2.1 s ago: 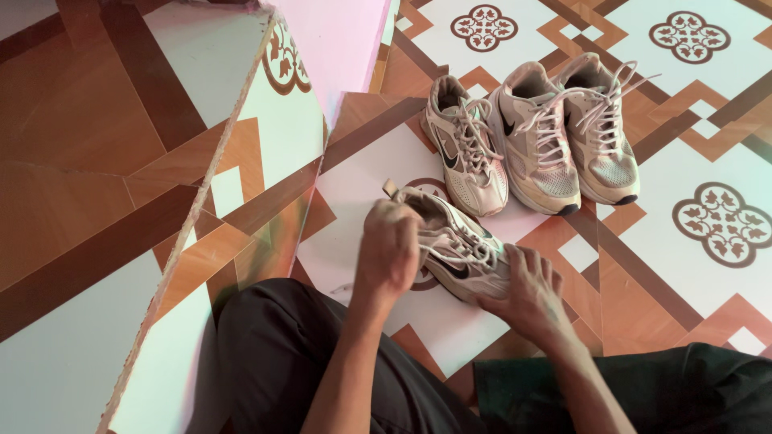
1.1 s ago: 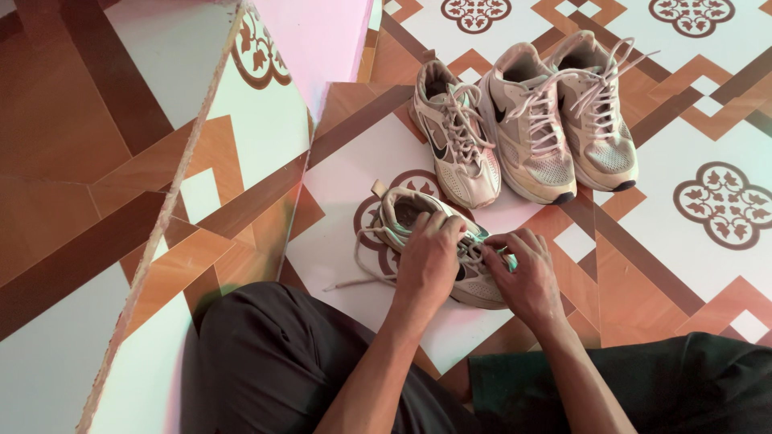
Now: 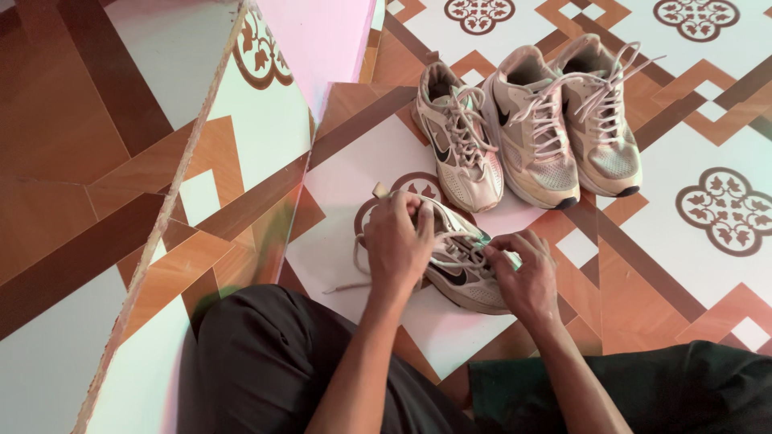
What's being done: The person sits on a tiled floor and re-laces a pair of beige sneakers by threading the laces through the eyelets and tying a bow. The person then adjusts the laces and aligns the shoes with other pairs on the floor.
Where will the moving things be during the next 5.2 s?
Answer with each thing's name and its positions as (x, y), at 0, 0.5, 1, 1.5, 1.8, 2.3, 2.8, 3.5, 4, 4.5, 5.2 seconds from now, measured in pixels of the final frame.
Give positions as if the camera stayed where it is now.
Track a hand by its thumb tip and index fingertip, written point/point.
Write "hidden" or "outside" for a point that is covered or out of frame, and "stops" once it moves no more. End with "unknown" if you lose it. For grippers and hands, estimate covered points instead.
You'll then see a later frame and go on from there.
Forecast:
beige shoelace: (464, 247) (472, 255) (487, 244) (488, 246) (475, 255) (458, 258) (454, 260) (459, 259) (463, 254) (477, 245) (463, 258)
left hand: (429, 204)/(418, 206) (454, 227)/(433, 242) (455, 228)/(427, 242) (448, 220)/(434, 238) (441, 227)/(438, 226) (427, 235)/(427, 240) (434, 234)/(423, 245) (444, 207)/(434, 233) (449, 207)/(436, 231) (447, 207)/(431, 230) (450, 207)/(427, 230)
right hand: (490, 251)/(494, 246) (504, 258)/(508, 252) (608, 258)/(608, 256) (632, 238)/(631, 243) (525, 232)/(529, 220) (475, 254)/(482, 244) (474, 256)/(481, 248) (479, 256)/(483, 246) (483, 250)/(490, 247) (569, 239)/(567, 242) (478, 253)/(479, 244)

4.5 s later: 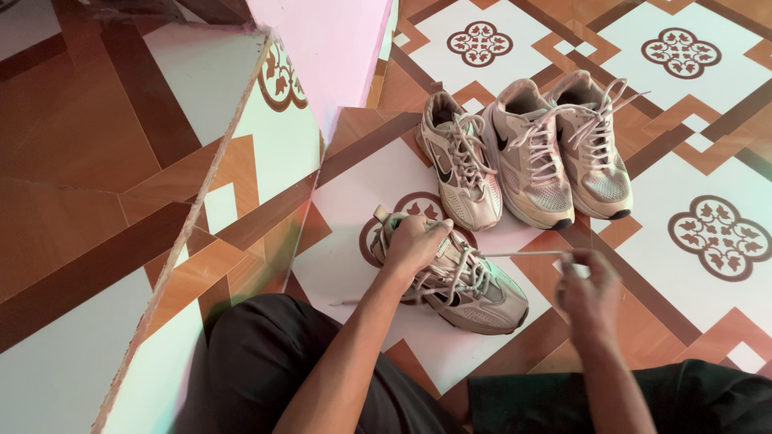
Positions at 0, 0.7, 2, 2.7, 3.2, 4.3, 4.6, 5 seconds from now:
beige shoelace: (478, 262) (464, 273) (480, 276) (483, 270) (483, 278) (477, 285) stops
left hand: (449, 224)/(434, 246) (452, 225)/(431, 246) (466, 242)/(439, 230) (462, 241)/(439, 241) (461, 240)/(441, 240) (461, 305)/(455, 287) (455, 295)/(450, 292) (452, 297)/(445, 291)
right hand: (563, 255)/(562, 259) (478, 268)/(479, 260) (489, 266)/(490, 259) (515, 262)/(512, 266) (516, 263)/(527, 247) (478, 301)/(474, 304) (477, 294)/(469, 302) (473, 292)/(465, 300)

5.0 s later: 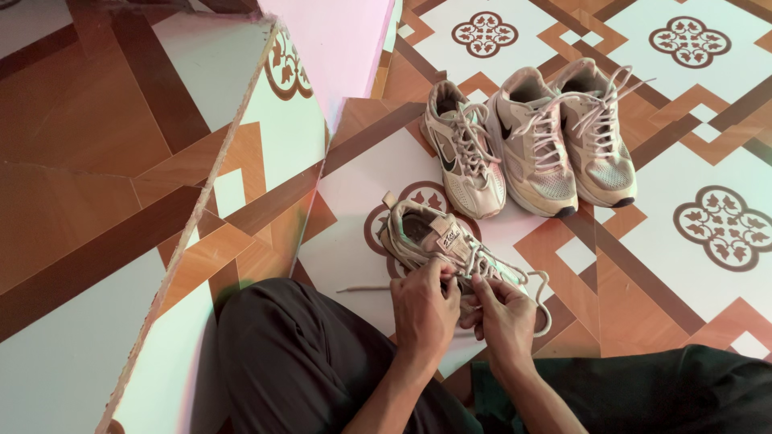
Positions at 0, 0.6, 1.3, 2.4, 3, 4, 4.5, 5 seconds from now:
beige shoelace: (476, 268) (478, 266) (480, 263) (439, 255) (392, 241) (474, 263) (468, 265) (456, 258)
left hand: (457, 281)/(450, 275) (455, 278)/(449, 270) (447, 273)/(460, 253) (374, 211)/(378, 211) (233, 120)/(236, 113) (444, 271)/(458, 257) (439, 256)/(438, 248) (432, 243)/(422, 242)
right hand: (477, 277)/(469, 285) (473, 281)/(477, 281) (471, 283)/(480, 279) (466, 286)/(478, 275) (474, 284)/(481, 268) (481, 276)/(491, 271) (479, 281)/(484, 271) (479, 277)/(485, 253)

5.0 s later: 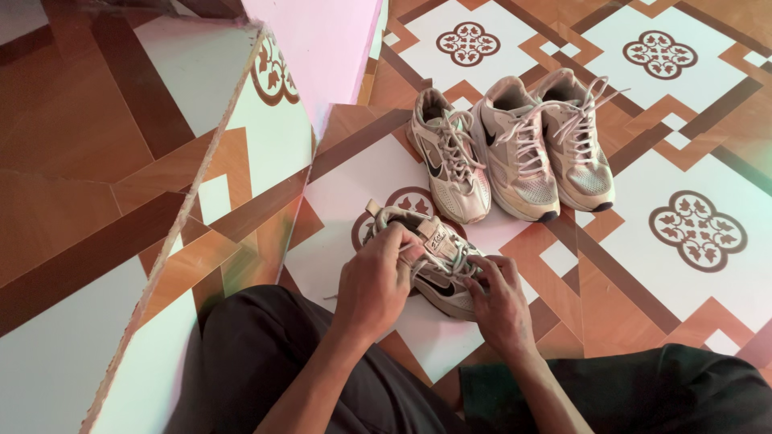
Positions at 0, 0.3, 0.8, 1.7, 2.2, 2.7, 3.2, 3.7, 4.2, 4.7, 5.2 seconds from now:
beige sneaker with black swoosh: (443, 265) (443, 265) (443, 262) (447, 265) (454, 270) (452, 267) (451, 268) (453, 267) (451, 272) (448, 277) (453, 282)
beige shoelace: (444, 263) (442, 261) (455, 269) (465, 262) (461, 245) (459, 248) (458, 248) (460, 257) (459, 258) (474, 257) (476, 274)
left hand: (420, 247)/(410, 247) (415, 245)/(409, 248) (456, 260)/(477, 258) (446, 222)/(412, 203) (448, 226)/(429, 214) (449, 220)/(428, 213) (447, 219)/(422, 210) (449, 220)/(425, 209) (446, 225)/(433, 211) (437, 225)/(446, 224) (448, 252)/(441, 219)
right hand: (467, 280)/(472, 257) (468, 281)/(470, 260) (461, 286)/(463, 267) (491, 241)/(484, 230) (467, 229)/(464, 222) (463, 235)/(463, 229) (461, 237)/(460, 230) (481, 246)/(473, 234) (479, 255)/(486, 257) (552, 277)/(553, 273) (534, 263)/(534, 248)

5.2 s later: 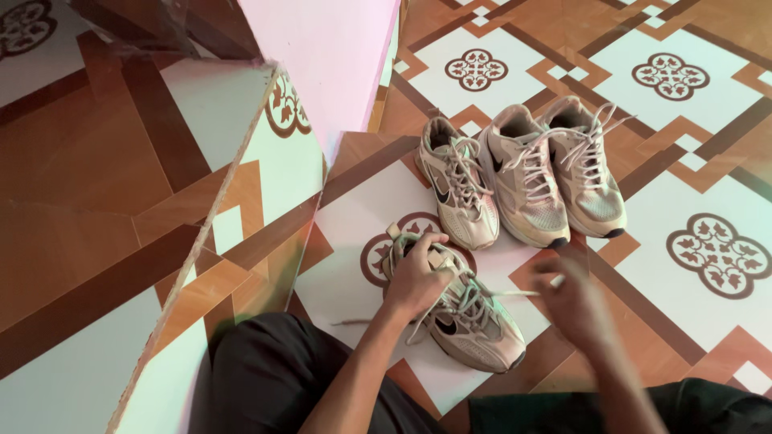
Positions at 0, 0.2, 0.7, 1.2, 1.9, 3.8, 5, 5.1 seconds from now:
beige sneaker with black swoosh: (456, 303) (456, 304) (455, 304) (449, 300) (447, 299) (444, 299) (442, 291) (442, 290)
beige shoelace: (480, 294) (471, 296) (479, 281) (478, 289) (473, 279) hidden (456, 290) (456, 290)
left hand: (450, 273)/(444, 240) (460, 267)/(457, 247) (453, 265)/(453, 255) (447, 259)/(443, 247) (447, 260)/(440, 242) (443, 257)/(430, 243) (426, 295)/(420, 240) (425, 296)/(420, 240)
right hand: (537, 282)/(537, 267) (481, 288)/(481, 280) (550, 282)/(552, 278) (556, 273)/(561, 253) (493, 277)/(494, 274) unknown

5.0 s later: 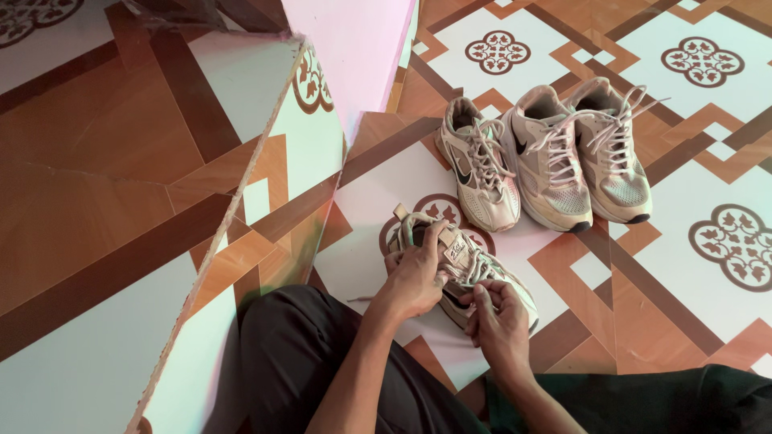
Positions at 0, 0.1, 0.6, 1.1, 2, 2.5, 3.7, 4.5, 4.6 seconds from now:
beige sneaker with black swoosh: (463, 272) (463, 272) (464, 274) (465, 278) (473, 275) (477, 280) (473, 273) stops
beige shoelace: (478, 272) (477, 272) (473, 274) (469, 276) (480, 268) (492, 276) (496, 278) (461, 263) (461, 261)
left hand: (447, 277)/(443, 221) (446, 277)/(442, 221) (440, 283)/(443, 221) (436, 277)/(436, 223) (457, 285)/(450, 237) (469, 293)/(449, 239) (463, 275)/(451, 237) stops
right hand: (480, 286)/(474, 290) (482, 286)/(476, 290) (462, 295)/(462, 291) (454, 295)/(461, 281) (455, 280)/(462, 271) (535, 277)/(531, 265) (540, 262)/(542, 259) (458, 270)/(456, 260) (457, 262)/(457, 254)

